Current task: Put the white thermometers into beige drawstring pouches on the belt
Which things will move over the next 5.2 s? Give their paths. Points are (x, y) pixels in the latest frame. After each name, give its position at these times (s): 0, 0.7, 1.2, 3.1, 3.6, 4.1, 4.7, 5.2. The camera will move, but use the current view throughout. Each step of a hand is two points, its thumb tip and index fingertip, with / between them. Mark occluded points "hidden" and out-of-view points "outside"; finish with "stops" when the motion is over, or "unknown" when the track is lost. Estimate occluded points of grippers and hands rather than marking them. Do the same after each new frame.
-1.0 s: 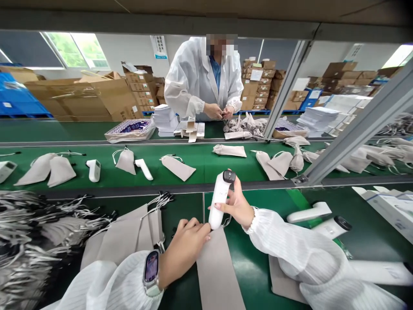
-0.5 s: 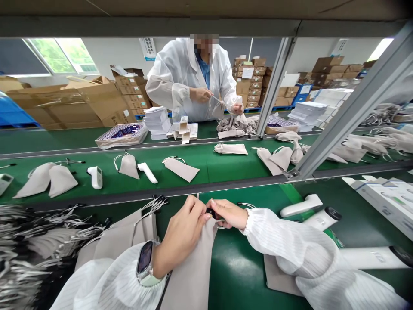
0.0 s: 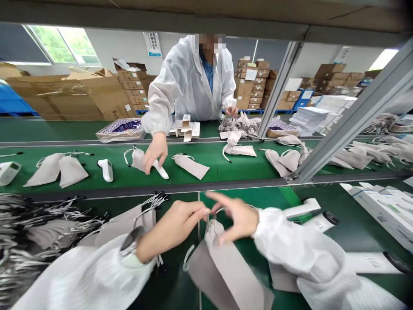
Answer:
beige drawstring pouch: (223, 263) (251, 163) (251, 163) hidden hidden hidden hidden hidden
beige drawstring pouch: (248, 288) (228, 285) (243, 266) hidden hidden hidden hidden hidden
bunch of beige pouches: hidden hidden hidden outside (106, 265) hidden hidden (202, 234)
small stack of beige pouches: hidden hidden hidden hidden hidden hidden (26, 273) (244, 219)
left hand: (208, 209)/(203, 225) (199, 246)/(202, 245) (223, 236)/(224, 245) outside unknown
right hand: (221, 235)/(211, 198) (210, 254)/(211, 239) (264, 202)/(272, 204) unknown

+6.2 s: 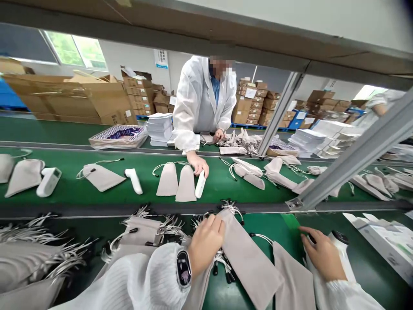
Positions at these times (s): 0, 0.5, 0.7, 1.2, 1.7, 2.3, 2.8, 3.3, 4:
white thermometer: (314, 265) (318, 273) (318, 272) (318, 272) (318, 253) (272, 201) hidden hidden hidden
white thermometer: (342, 254) (342, 254) (342, 254) (342, 254) (342, 254) (342, 254) (342, 254) (337, 256) (329, 259)
beige drawstring pouch: hidden hidden hidden hidden (232, 231) (266, 286) (255, 295) (269, 218) (277, 177)
left hand: (217, 231)/(222, 233) (214, 230)/(220, 230) (213, 230)/(219, 232) (215, 228)/(223, 226) (234, 242)/(228, 243) (251, 227)/(243, 231) (238, 227)/(224, 249) (226, 223)/(231, 219) (218, 232)/(225, 233)
right hand: (304, 236)/(303, 227) (307, 238)/(318, 234) (307, 239)/(317, 235) (306, 238)/(316, 234) (319, 226)/(325, 221) (278, 194)/(269, 186) (261, 264)/(248, 220) unknown

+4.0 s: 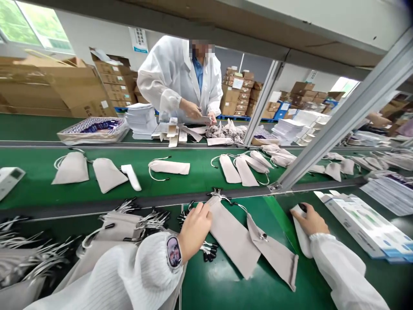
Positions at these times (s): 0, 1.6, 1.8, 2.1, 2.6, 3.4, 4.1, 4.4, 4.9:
beige drawstring pouch: (232, 237) (212, 220) (224, 234) (247, 234) (257, 235) (250, 153) hidden hidden hidden
white thermometer: hidden (172, 176) (172, 176) (172, 176) (172, 176) (204, 175) (237, 173) (228, 180) hidden
beige drawstring pouch: hidden hidden hidden (222, 229) (222, 229) (225, 230) (210, 250) (215, 240) (194, 233)
left hand: (204, 218)/(210, 218) (210, 210)/(207, 214) (231, 212)/(226, 212) (207, 196)/(207, 194) (200, 190)/(204, 194) (221, 184)/(212, 195) (212, 208)/(211, 212) (220, 208)/(215, 212) (214, 195)/(208, 197)

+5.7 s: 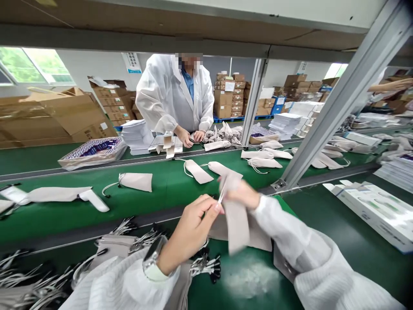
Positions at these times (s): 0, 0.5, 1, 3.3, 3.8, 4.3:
beige drawstring pouch: (284, 263) (284, 263) outside hidden hidden hidden
beige drawstring pouch: (235, 215) (255, 170) (263, 175) hidden hidden hidden
white thermometer: (95, 200) (95, 200) (95, 200) (95, 200) (55, 193) (40, 179)
beige drawstring pouch: (257, 234) (257, 234) (257, 234) (189, 233) hidden hidden
left hand: (220, 207)/(223, 214) (225, 257)/(223, 264) (214, 273)/(223, 250) (192, 221)/(193, 224) unknown
right hand: (224, 195)/(222, 182) (264, 184)/(254, 170) (314, 280)/(313, 266) (185, 174)/(183, 166) (110, 183)/(114, 180) (110, 171)/(118, 151)

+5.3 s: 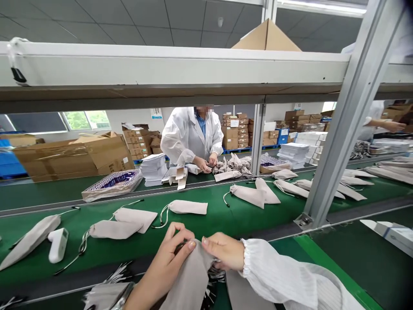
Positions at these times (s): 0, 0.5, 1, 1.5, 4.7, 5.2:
beige drawstring pouch: (188, 284) outside (223, 242) (223, 242) hidden hidden
left hand: (194, 240)/(194, 245) (189, 240)/(196, 243) outside outside unknown
right hand: (205, 232)/(207, 254) (198, 280)/(189, 244) (207, 272)/(199, 242) outside outside outside

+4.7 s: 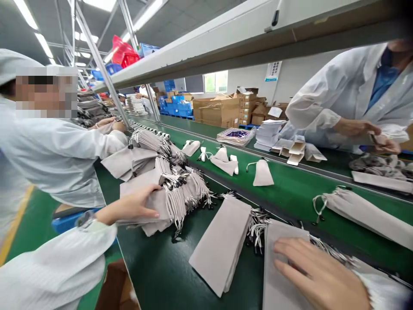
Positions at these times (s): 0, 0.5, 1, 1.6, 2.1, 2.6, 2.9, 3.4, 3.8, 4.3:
bunch of beige pouches: (155, 205) (154, 205) (235, 242) (293, 267) (268, 218) (268, 218) (268, 218) (268, 218) hidden hidden
white thermometer: (234, 164) (234, 164) (234, 164) (234, 164) (234, 164) (327, 163) outside outside (379, 233) hidden
beige drawstring pouch: hidden hidden hidden hidden hidden hidden (341, 300) (335, 291) (328, 259) (339, 257)
left hand: (158, 207)/(160, 189) (175, 216)/(172, 196) (247, 259)/(251, 236) outside outside outside (355, 273)/(357, 282) (318, 254)/(317, 264) (352, 232)/(341, 236) (354, 209)/(337, 227)
right hand: (293, 267)/(280, 268) (309, 272)/(301, 281) outside/(308, 237) outside (316, 177)/(311, 177) (310, 162)/(316, 151) outside (412, 209)/outside (358, 223)/(352, 244) (388, 259)/(340, 215)

